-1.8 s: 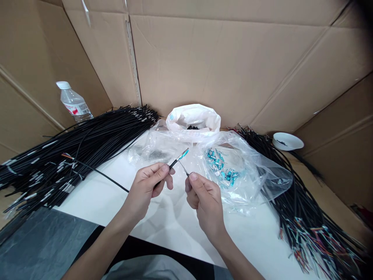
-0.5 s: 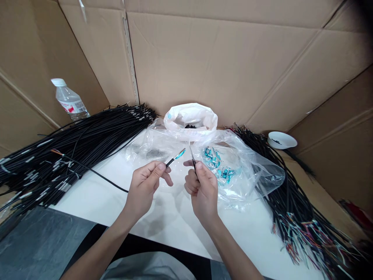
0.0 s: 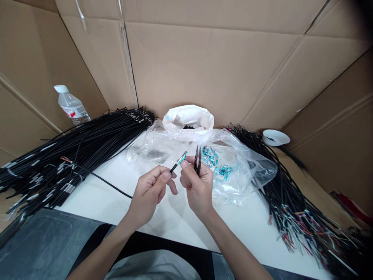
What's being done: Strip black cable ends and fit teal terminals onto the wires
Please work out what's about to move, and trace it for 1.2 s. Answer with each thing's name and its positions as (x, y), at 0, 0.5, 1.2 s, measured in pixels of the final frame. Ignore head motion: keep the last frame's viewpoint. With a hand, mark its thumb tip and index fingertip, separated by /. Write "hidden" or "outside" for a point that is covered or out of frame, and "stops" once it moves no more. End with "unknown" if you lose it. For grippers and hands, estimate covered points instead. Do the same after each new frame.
black cable with stripped ends: (119, 191) (110, 200) (104, 211)
black thread snips: (198, 162) (201, 161) (230, 153)
teal foil scrap: (182, 159) (186, 166) (215, 147)
left hand: (170, 169)/(175, 177) (162, 183)/(163, 181) (150, 179)/(159, 191)
right hand: (182, 160)/(182, 164) (179, 168)/(186, 172) (214, 152)/(215, 156)

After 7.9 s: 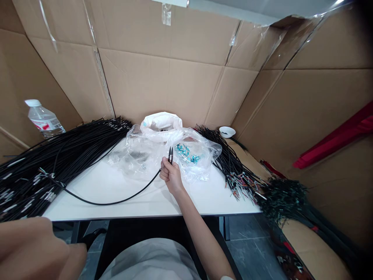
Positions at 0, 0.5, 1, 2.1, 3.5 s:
black cable with stripped ends: (115, 203) (116, 202) (144, 171) (166, 123) (163, 124)
black thread snips: (171, 156) (171, 156) (175, 137) (189, 111) (183, 114)
right hand: (163, 157)/(164, 167) (163, 158)/(164, 167) (166, 135)/(167, 148) (180, 109)/(184, 124) (177, 115)/(175, 124)

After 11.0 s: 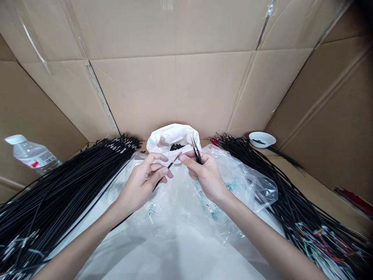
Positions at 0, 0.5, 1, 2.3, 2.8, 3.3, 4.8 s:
black cable with stripped ends: (121, 223) (133, 217) (139, 219) (140, 210) (139, 208) (139, 211) (128, 232)
left hand: (169, 168)/(167, 163) (170, 169)/(166, 164) (171, 170)/(160, 171) (154, 155)/(176, 162) (156, 157)/(177, 162) (170, 172)/(171, 161) (168, 177)/(164, 169)

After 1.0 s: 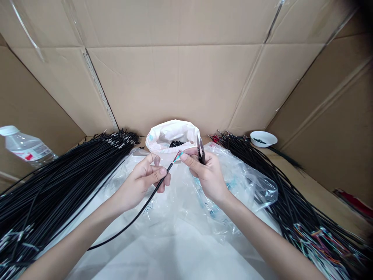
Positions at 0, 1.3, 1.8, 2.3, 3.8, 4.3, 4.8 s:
black cable with stripped ends: (135, 218) (137, 208) (136, 207) (135, 209) (123, 231) (170, 171) (127, 220)
black thread snips: (201, 152) (204, 148) (204, 148) (202, 149) (197, 157) (198, 159) (195, 155)
left hand: (170, 168)/(158, 169) (153, 151)/(176, 160) (155, 154)/(176, 159) (169, 169)/(171, 158) (167, 175)/(163, 166) (168, 174)/(162, 167) (165, 175)/(162, 164)
right hand: (180, 154)/(180, 160) (184, 152)/(185, 155) (184, 151)/(185, 156) (183, 154)/(182, 157) (176, 158)/(180, 163) (179, 159)/(185, 168) (177, 160)/(177, 163)

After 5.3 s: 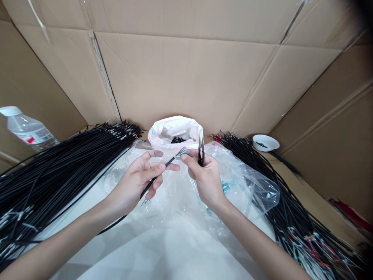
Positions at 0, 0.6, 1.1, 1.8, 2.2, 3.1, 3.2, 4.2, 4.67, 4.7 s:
black cable with stripped ends: (143, 194) (169, 163) (125, 209) (123, 219) (126, 215) (89, 238) (90, 231) (102, 218) (109, 224) (109, 224)
black thread snips: (201, 153) (207, 149) (208, 151) (201, 150) (201, 149) (203, 158) (201, 164) (192, 155) (189, 158) (190, 157)
left hand: (171, 162)/(163, 155) (171, 162)/(162, 156) (166, 168)/(167, 160) (171, 172)/(170, 163) (168, 175)/(172, 166) (161, 169)/(161, 160) (161, 171)/(161, 163) (164, 186)/(162, 175) (161, 188)/(168, 174) (161, 188)/(168, 175)
right hand: (181, 154)/(181, 156) (189, 151)/(187, 157) (187, 156)/(187, 158) (184, 158)/(189, 163) (183, 159)/(184, 161) (183, 166)/(189, 172) (182, 170)/(187, 176) (170, 172)/(177, 172) (168, 172)/(176, 175) (168, 171)/(176, 175)

